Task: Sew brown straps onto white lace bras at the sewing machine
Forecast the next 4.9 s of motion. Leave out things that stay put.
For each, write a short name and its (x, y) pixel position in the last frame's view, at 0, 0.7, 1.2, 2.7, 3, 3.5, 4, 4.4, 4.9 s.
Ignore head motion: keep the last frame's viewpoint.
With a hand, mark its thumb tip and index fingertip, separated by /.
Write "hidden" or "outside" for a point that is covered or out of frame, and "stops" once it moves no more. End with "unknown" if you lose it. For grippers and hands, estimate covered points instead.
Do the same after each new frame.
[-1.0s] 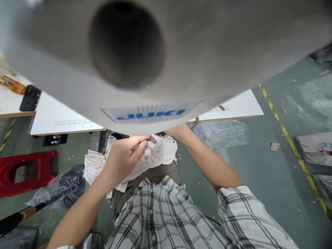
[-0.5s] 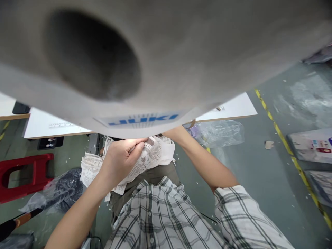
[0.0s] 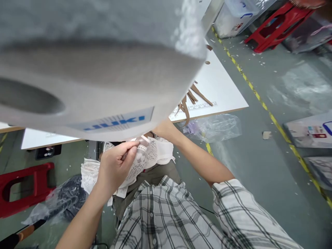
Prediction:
white lace bra: (145, 155) (142, 155) (141, 154) (143, 152) (145, 152) (145, 153) (141, 154) (139, 154) (142, 163)
brown strap: hidden hidden hidden hidden hidden (144, 122) (142, 123) (149, 137) (159, 156)
left hand: (134, 148)/(139, 144) (128, 148)/(132, 144) (125, 148)/(128, 144) (129, 144)/(132, 142) (129, 143)/(133, 140) (128, 143)/(131, 139) (126, 143)/(129, 139) (125, 143)/(127, 139) (135, 163)/(127, 173)
right hand: (141, 119)/(142, 122) (139, 119)/(138, 121) (138, 120)/(137, 120) (141, 118)/(142, 120) (142, 118)/(142, 119) (150, 121)/(152, 119) (147, 138)/(152, 136) (147, 141)/(151, 137) (153, 172)/(153, 170)

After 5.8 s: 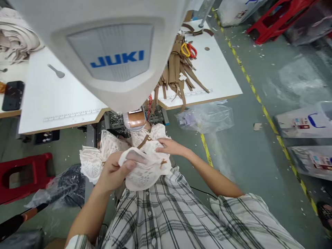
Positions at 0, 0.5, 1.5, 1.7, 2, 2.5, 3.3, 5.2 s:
white lace bra: (144, 165) (157, 148) (157, 149) (161, 162) (148, 171) (152, 163) (151, 150) (144, 137)
brown strap: hidden hidden hidden hidden (167, 139) (145, 136) (150, 125) hidden
left hand: (133, 163)/(143, 167) (137, 136)/(133, 128) (149, 149)/(151, 149) (162, 152)/(161, 143) (153, 159)/(146, 168) (149, 147)/(144, 157) (143, 143)/(143, 135) (135, 124)/(139, 120)
right hand: (156, 149)/(160, 146) (163, 154)/(160, 158) (176, 77)/(175, 82) unknown

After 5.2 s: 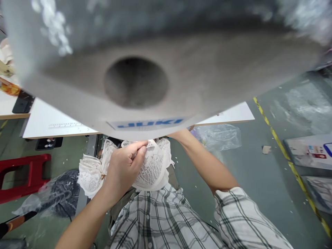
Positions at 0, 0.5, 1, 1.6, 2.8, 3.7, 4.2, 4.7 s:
white lace bra: (152, 165) (155, 163) (154, 163) (152, 160) (159, 154) (160, 152) (154, 153) (149, 154)
left hand: (143, 148)/(147, 143) (143, 150)/(147, 144) (138, 150)/(142, 145) (131, 148)/(133, 141) (154, 155)/(151, 139) (151, 155)/(151, 141) (138, 145)/(135, 139) (135, 146)/(133, 144)

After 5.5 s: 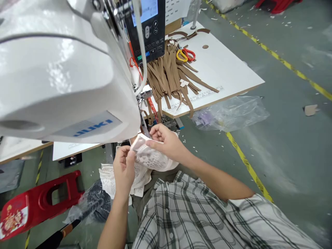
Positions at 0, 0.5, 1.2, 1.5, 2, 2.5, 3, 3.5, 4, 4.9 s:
white lace bra: (153, 154) (169, 170) (159, 165) (157, 168) (172, 176) (159, 149) (156, 154) (156, 156) hidden hidden
white lace bra: (110, 180) (110, 180) (110, 180) (110, 180) (110, 180) (110, 180) (117, 179) (111, 188) (183, 188) (174, 178)
brown strap: hidden (152, 168) (146, 171) (143, 173) (160, 147) (215, 101) hidden hidden hidden hidden
brown strap: hidden hidden hidden hidden hidden hidden hidden hidden (180, 92) (183, 118)
left hand: (132, 151)/(135, 152) (151, 151)/(156, 162) (138, 185)/(143, 197) (139, 188)/(144, 199) (167, 177)/(158, 160) (142, 158)/(142, 148) (125, 174)/(121, 169) (126, 193)/(125, 203) (161, 160)/(163, 163) (158, 158)/(162, 155)
right hand: (146, 143)/(150, 136) (163, 162)/(160, 161) (169, 162)/(171, 169) (168, 163)/(170, 170) (173, 159)/(164, 153) (188, 128)/(186, 118) (158, 155)/(158, 145) (135, 202)/(145, 193) (177, 102)/(180, 104) (182, 138)/(180, 136)

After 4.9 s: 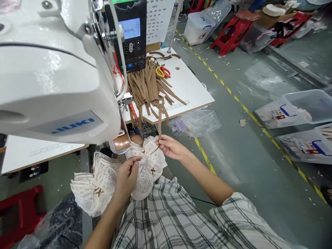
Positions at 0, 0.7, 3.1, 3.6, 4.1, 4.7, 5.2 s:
white lace bra: (147, 169) (125, 167) (97, 156) (97, 155) (102, 155) (106, 152) (108, 151)
brown strap: (160, 124) (145, 139) hidden hidden hidden hidden hidden
left hand: (137, 161)/(141, 158) (143, 162)/(146, 160) (117, 149)/(123, 144) (117, 149)/(123, 144) (116, 151)/(122, 146) (112, 153)/(117, 149) (108, 154)/(110, 148)
right hand: (158, 142)/(157, 141) (143, 141)/(139, 144) unknown

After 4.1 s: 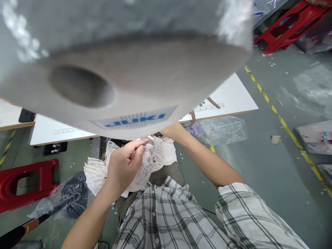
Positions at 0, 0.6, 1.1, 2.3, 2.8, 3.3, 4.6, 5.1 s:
white lace bra: (148, 159) (148, 158) (148, 156) (147, 154) (149, 153) (151, 152) (149, 156) (150, 165)
brown strap: hidden hidden hidden hidden hidden (151, 116) (148, 121) (171, 160)
left hand: (141, 147)/(146, 143) (136, 149)/(141, 144) (131, 148)/(134, 142) (135, 143)/(139, 141) (136, 143)/(140, 140) (135, 142)/(138, 137) (133, 144)/(133, 140) (149, 171)/(143, 170)

